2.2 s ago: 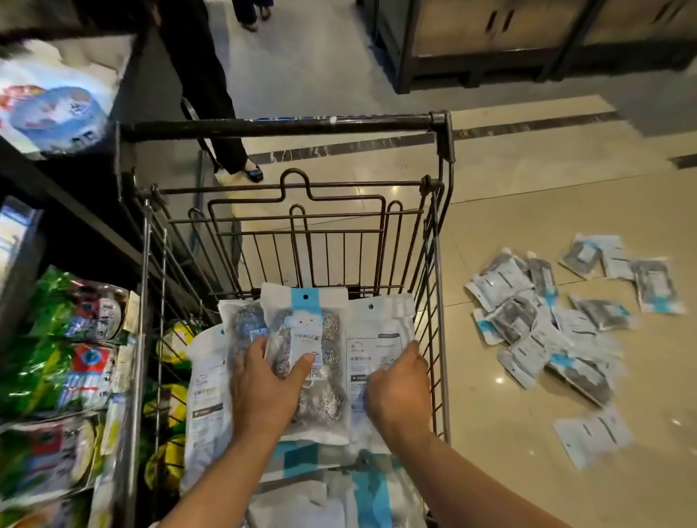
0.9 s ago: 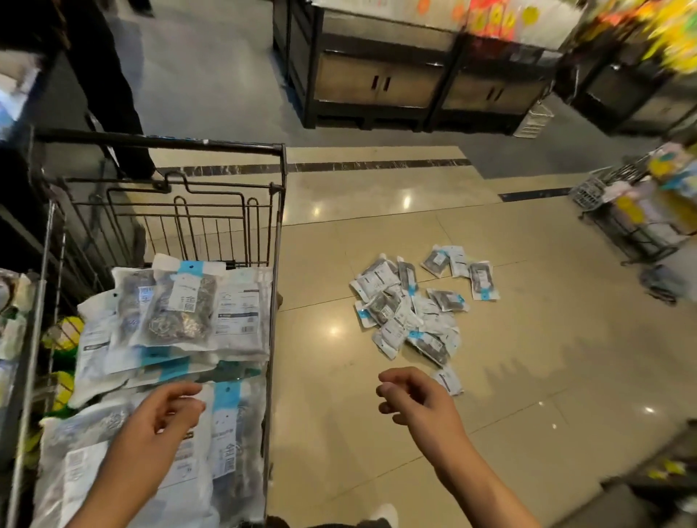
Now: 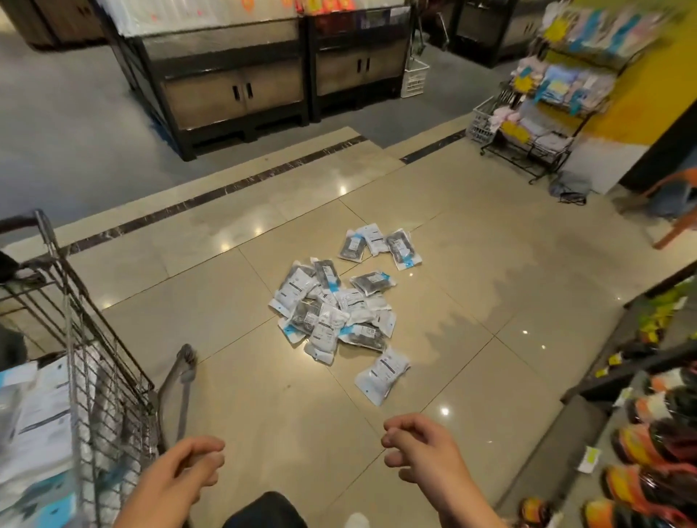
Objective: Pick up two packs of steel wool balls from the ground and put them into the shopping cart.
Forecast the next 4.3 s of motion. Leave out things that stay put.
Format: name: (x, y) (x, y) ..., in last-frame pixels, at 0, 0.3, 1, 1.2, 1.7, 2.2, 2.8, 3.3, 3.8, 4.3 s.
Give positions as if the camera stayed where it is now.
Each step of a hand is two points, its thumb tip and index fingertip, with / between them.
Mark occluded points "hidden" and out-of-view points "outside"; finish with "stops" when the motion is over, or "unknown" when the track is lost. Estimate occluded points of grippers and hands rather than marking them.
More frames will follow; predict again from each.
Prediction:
steel wool pack with clear front and blue stripe: (305, 317) (305, 317) (305, 317) (305, 317) (305, 317) (312, 317) (305, 289) (280, 206) (246, 161) (173, 220)
steel wool pack with white printed back: (326, 332) (326, 332) (326, 332) (326, 332) (326, 332) (328, 332) (330, 307) (323, 228) (303, 175) (229, 194)
left hand: (221, 462)/(226, 456) (218, 399)/(222, 393) (242, 252)/(246, 245) (261, 245)/(265, 242) (302, 281)/(304, 280) (311, 319)/(314, 309) (301, 295)/(295, 288) (277, 213)/(276, 209) (249, 167)/(240, 171) (189, 212)/(156, 241)
right hand: (389, 444)/(384, 438) (363, 356)/(360, 352) (324, 265)/(323, 264) (327, 258)/(325, 257) (327, 299)/(334, 307) (321, 320)/(338, 336) (323, 301)/(331, 301) (311, 222)/(324, 218) (297, 178)/(303, 167) (230, 197)/(218, 187)

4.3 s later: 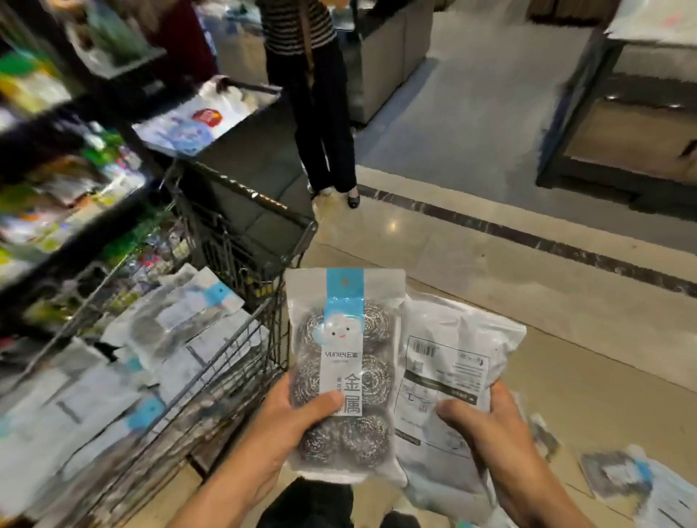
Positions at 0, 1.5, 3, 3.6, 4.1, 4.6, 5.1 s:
steel wool pack with clear front and blue stripe: (345, 373) outside (68, 409) (82, 397) (82, 397) (82, 397) hidden
steel wool pack with white printed back: (450, 397) outside (60, 457) (65, 459) (65, 459) (65, 459) hidden
left hand: (350, 407)/(319, 365) outside (20, 414)/(52, 382) outside/(22, 383) outside outside outside
right hand: (438, 416)/(447, 376) outside (50, 455)/(67, 454) (25, 469)/(65, 464) outside outside outside

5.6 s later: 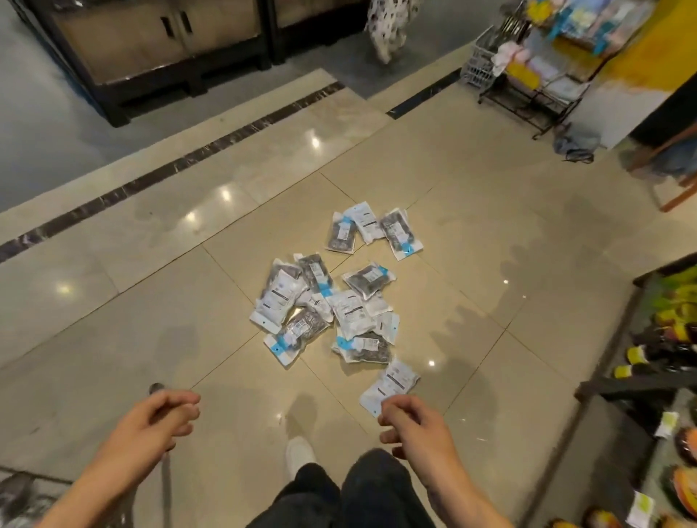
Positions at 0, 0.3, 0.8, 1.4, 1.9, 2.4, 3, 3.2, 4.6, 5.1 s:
steel wool pack with white printed back: (277, 300) (277, 300) (277, 300) (282, 298) (275, 310) (250, 280) (191, 197) (178, 192) outside outside
steel wool pack with clear front and blue stripe: (297, 334) (297, 334) (297, 334) (297, 334) (297, 334) (291, 278) (252, 169) (246, 157) outside outside
left hand: (192, 415)/(199, 408) (227, 328)/(232, 324) (261, 269)/(266, 265) (281, 301)/(271, 293) (273, 304)/(268, 306) (243, 278)/(247, 266) (168, 175)/(167, 162) (146, 153)/(147, 145) outside unknown
right hand: (386, 407)/(380, 408) (368, 341)/(365, 343) (311, 285)/(310, 285) (295, 319)/(312, 333) (293, 321)/(304, 332) (289, 270)/(302, 269) (246, 161)/(261, 140) (235, 133)/(255, 122) outside outside

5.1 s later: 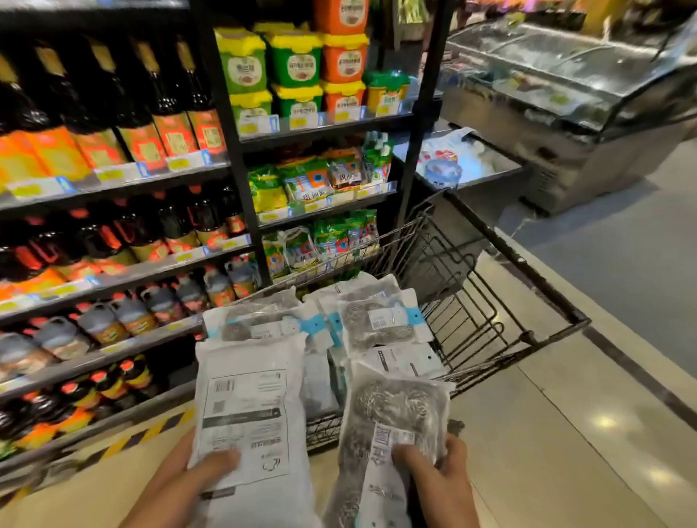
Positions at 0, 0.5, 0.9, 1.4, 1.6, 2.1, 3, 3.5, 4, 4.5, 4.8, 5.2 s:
steel wool pack with white printed back: (251, 430) (320, 334) (363, 309) (374, 315) (379, 319) (384, 321) (390, 312) (390, 312) (390, 312) hidden hidden hidden
steel wool pack with clear front and blue stripe: (390, 446) (408, 366) (411, 353) (404, 350) (400, 359) (400, 350) (396, 365) (396, 365) (396, 365) hidden hidden hidden
left hand: (251, 464)/(241, 412) (323, 313)/(333, 287) (377, 284)/(376, 270) (383, 296)/(394, 291) (388, 301)/(396, 291) (385, 303)/(389, 282) (355, 370)/(359, 371) outside outside outside outside outside
right hand: (389, 456)/(416, 438) (416, 351)/(438, 363) (421, 342)/(437, 361) (420, 335)/(434, 361) (417, 341)/(426, 370) (414, 327)/(438, 344) (426, 464)/(417, 456) outside outside outside outside outside

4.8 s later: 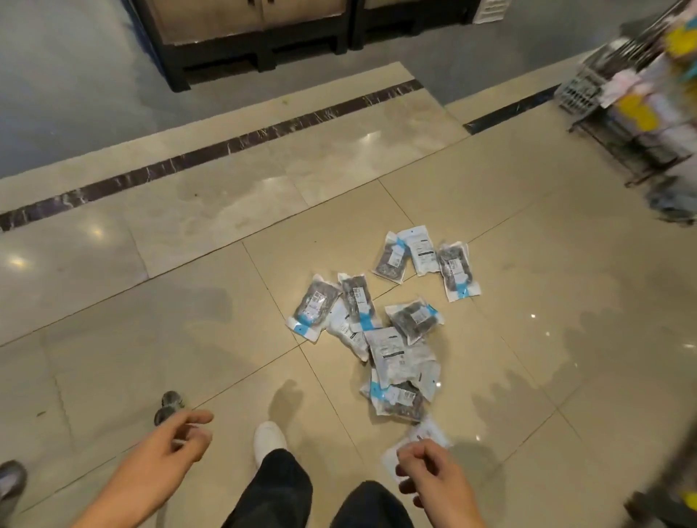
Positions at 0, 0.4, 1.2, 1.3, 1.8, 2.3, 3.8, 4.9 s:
steel wool pack with clear front and blue stripe: (314, 307) (314, 307) (315, 308) (314, 309) (313, 288) (344, 213) outside hidden
steel wool pack with clear front and blue stripe: (358, 302) (358, 302) (355, 301) (357, 302) (352, 306) (407, 235) outside hidden
left hand: (207, 444)/(213, 434) (278, 301)/(279, 300) (318, 299)/(297, 292) (315, 305)/(303, 301) (320, 282)/(310, 280) (344, 193)/(344, 190) outside unknown
right hand: (397, 461)/(398, 469) (391, 363)/(387, 364) (359, 294)/(374, 295) (355, 300)/(374, 295) (350, 299)/(363, 296) (396, 215)/(424, 210) outside unknown

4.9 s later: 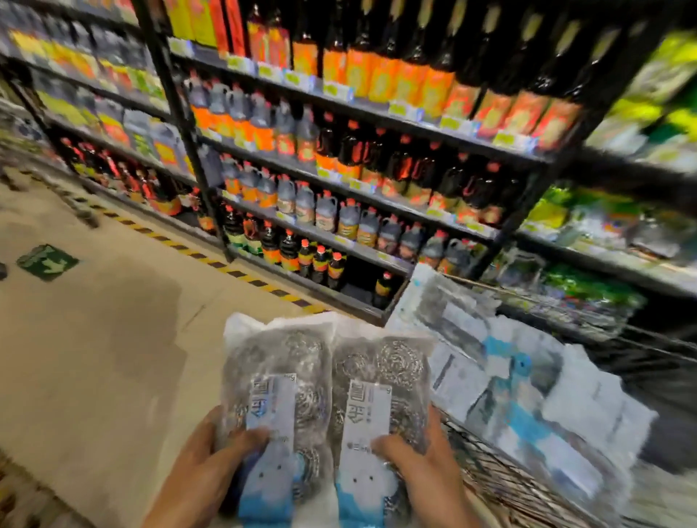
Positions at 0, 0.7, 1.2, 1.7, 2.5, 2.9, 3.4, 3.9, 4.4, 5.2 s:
steel wool pack with clear front and blue stripe: (276, 425) (430, 301) (507, 288) (602, 318) (582, 346) (578, 339) (578, 339) (578, 339) hidden hidden
steel wool pack with clear front and blue stripe: (376, 427) (493, 356) (538, 349) (620, 388) (610, 382) (604, 381) (604, 381) (604, 381) hidden hidden
left hand: (282, 442)/(261, 420) (429, 297)/(428, 278) (496, 277)/(503, 285) (603, 310)/(604, 301) (590, 332)/(596, 334) (582, 317)/(589, 316) (511, 321)/(523, 322) (473, 376)/(477, 382) outside outside
right hand: (368, 450)/(388, 398) (481, 351)/(509, 342) (531, 318)/(555, 340) (638, 372)/(627, 395) (639, 378)/(642, 397) (646, 379)/(656, 416) (537, 384)/(543, 384) (389, 469)/(398, 473) outside outside

